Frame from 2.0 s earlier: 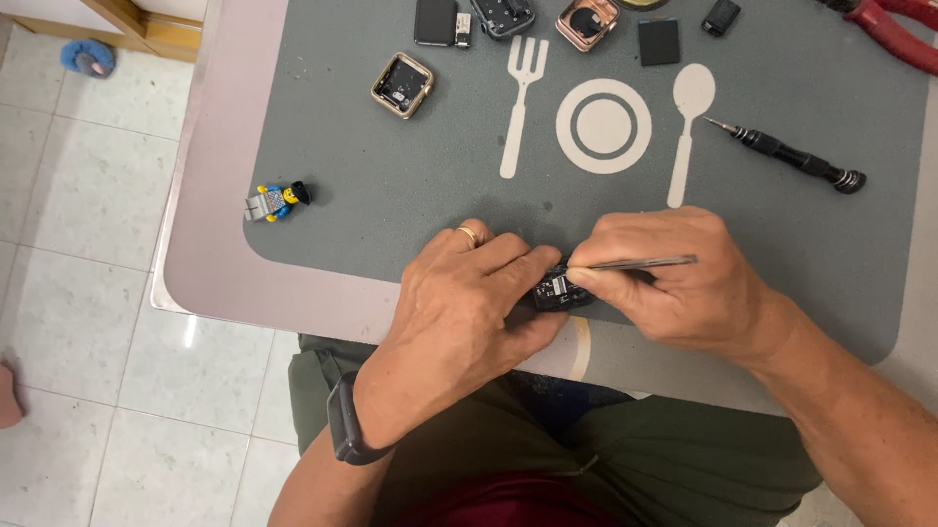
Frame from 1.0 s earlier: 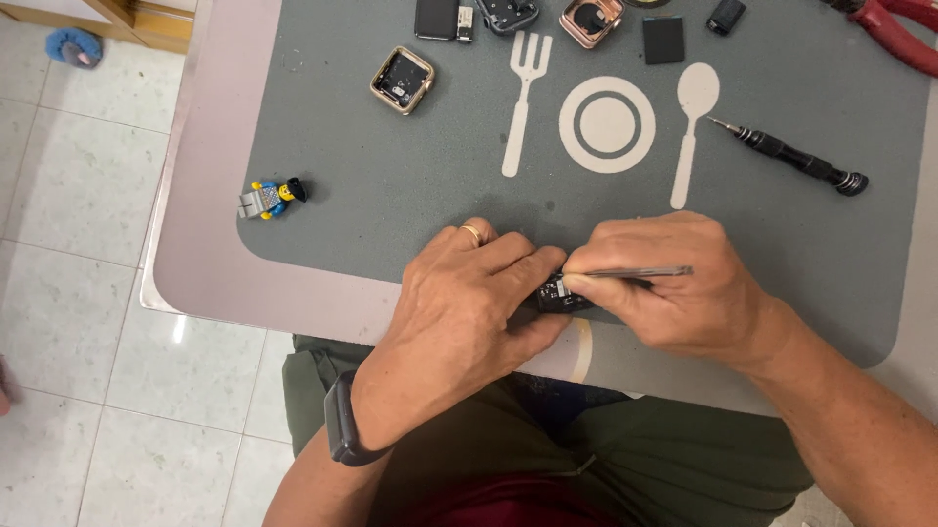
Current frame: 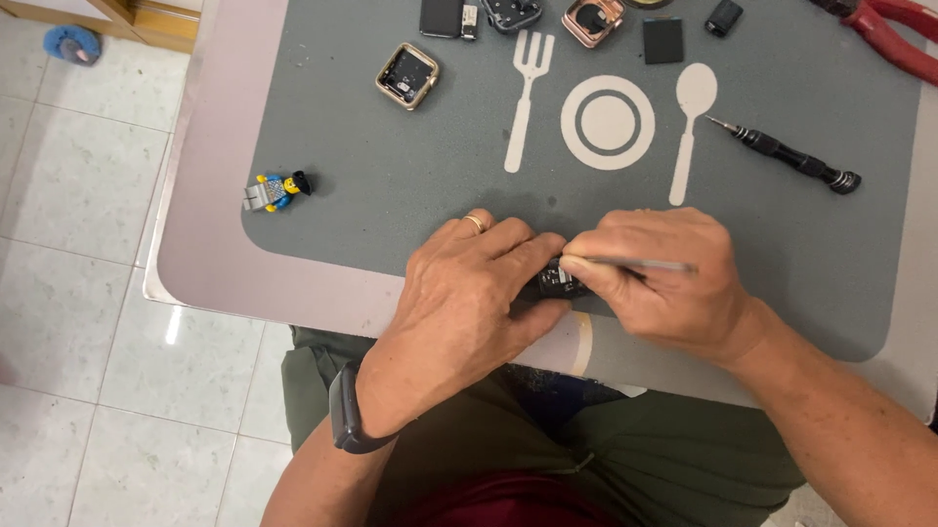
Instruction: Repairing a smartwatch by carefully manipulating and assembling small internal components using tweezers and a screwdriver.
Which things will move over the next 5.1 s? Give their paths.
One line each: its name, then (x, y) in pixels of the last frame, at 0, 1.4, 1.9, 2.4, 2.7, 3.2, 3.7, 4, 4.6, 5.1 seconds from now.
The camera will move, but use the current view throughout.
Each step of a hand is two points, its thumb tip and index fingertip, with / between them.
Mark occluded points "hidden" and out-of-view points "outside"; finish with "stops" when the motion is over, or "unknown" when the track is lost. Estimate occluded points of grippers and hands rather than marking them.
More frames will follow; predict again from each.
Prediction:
metal tweezers: (627, 263) (622, 265) (628, 281) (839, 222) (729, 288) (647, 309) (780, 279) (731, 302) (704, 311) (666, 331)
open black smartwatch body: (561, 278) (555, 289) (557, 282) (576, 267) (580, 267) (573, 266) (570, 284) (527, 285) (519, 320) (523, 314)
left hand: (557, 286)/(554, 253) (570, 309)/(560, 263) (569, 300)/(564, 252) (558, 290)/(569, 236) (550, 289)/(573, 232) (573, 296)/(558, 243) (572, 306)/(587, 249) (520, 341)/(538, 226) (513, 347)/(526, 285) (520, 336)/(531, 284)
right hand: (564, 257)/(572, 260) (562, 278)/(566, 270) (568, 278)/(571, 274) (734, 212)/(725, 211) (650, 290)/(640, 273) (591, 298)/(593, 295) (688, 278)/(674, 275) (672, 296)/(660, 288) (633, 304)/(629, 296) (591, 321)/(591, 308)

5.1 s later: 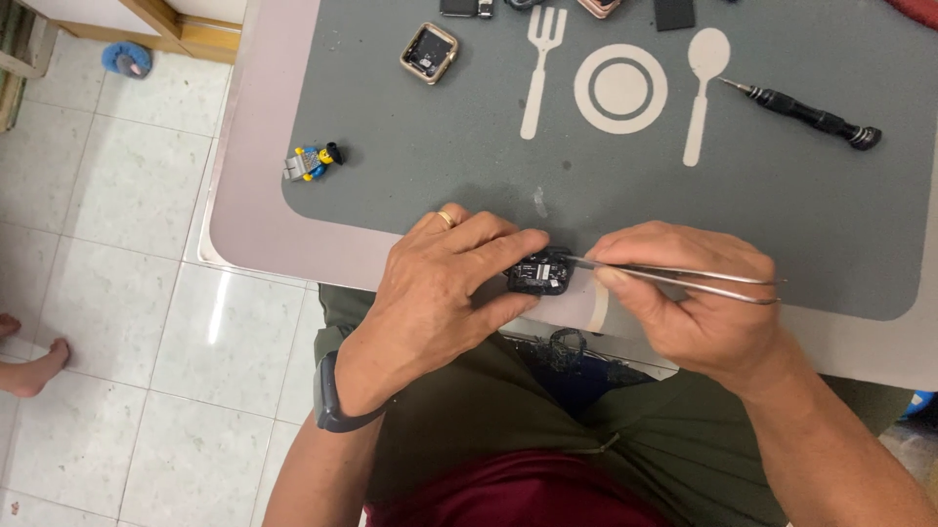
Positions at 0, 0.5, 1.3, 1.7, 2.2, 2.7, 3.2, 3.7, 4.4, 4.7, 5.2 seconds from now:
metal tweezers: (674, 275) (631, 274) (606, 234) (602, 228) (607, 233) (605, 231) (607, 239) (602, 225) stops
open black smartwatch body: (538, 271) (540, 264) (539, 261) (540, 257) stops
left hand: (536, 294)/(545, 239) (544, 290)/(537, 233) (542, 283)/(538, 227) (549, 279)/(539, 223) stops
right hand: (602, 269)/(603, 259) (580, 260)/(585, 255) (560, 240)/(568, 245) (562, 227)/(575, 241) (563, 231)/(572, 243) (561, 228)/(572, 239) (571, 221)/(580, 247) (568, 215)/(581, 237) (572, 225)/(579, 242) (569, 220)/(580, 238) (570, 211)/(585, 239)

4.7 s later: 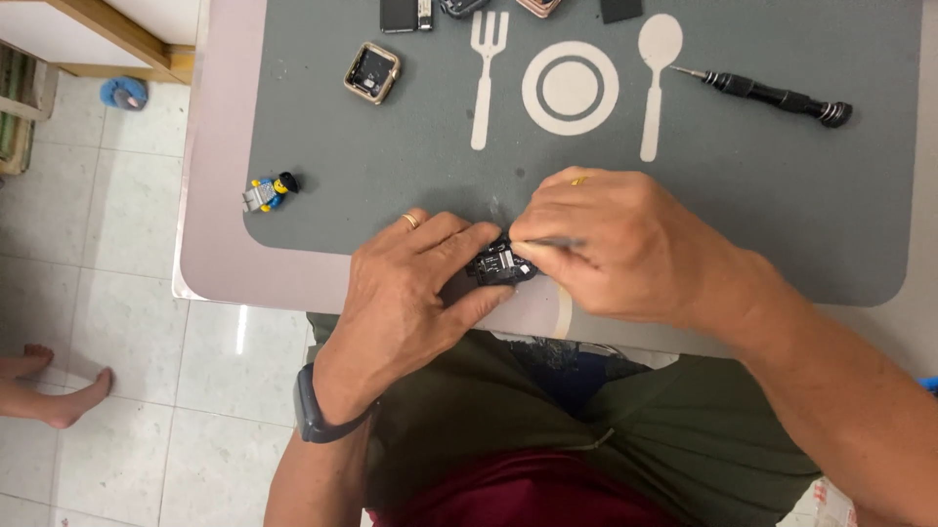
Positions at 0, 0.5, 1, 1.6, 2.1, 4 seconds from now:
metal tweezers: (548, 242) (547, 237) (554, 260) (556, 247) (725, 258) (599, 102)
open black smartwatch body: (503, 261) (504, 263) (504, 262) (507, 263) (518, 241) (518, 241)
left hand: (513, 285)/(492, 231) (513, 285)/(492, 231) (514, 284)/(493, 233) (515, 284)/(493, 231) (432, 371)/(423, 355) (543, 300)/(545, 249)
right hand: (517, 232)/(529, 250) (516, 224)/(532, 251) (518, 238)/(527, 250) (517, 230)/(529, 248) (661, 234)/(657, 238) (697, 448)/(684, 422)

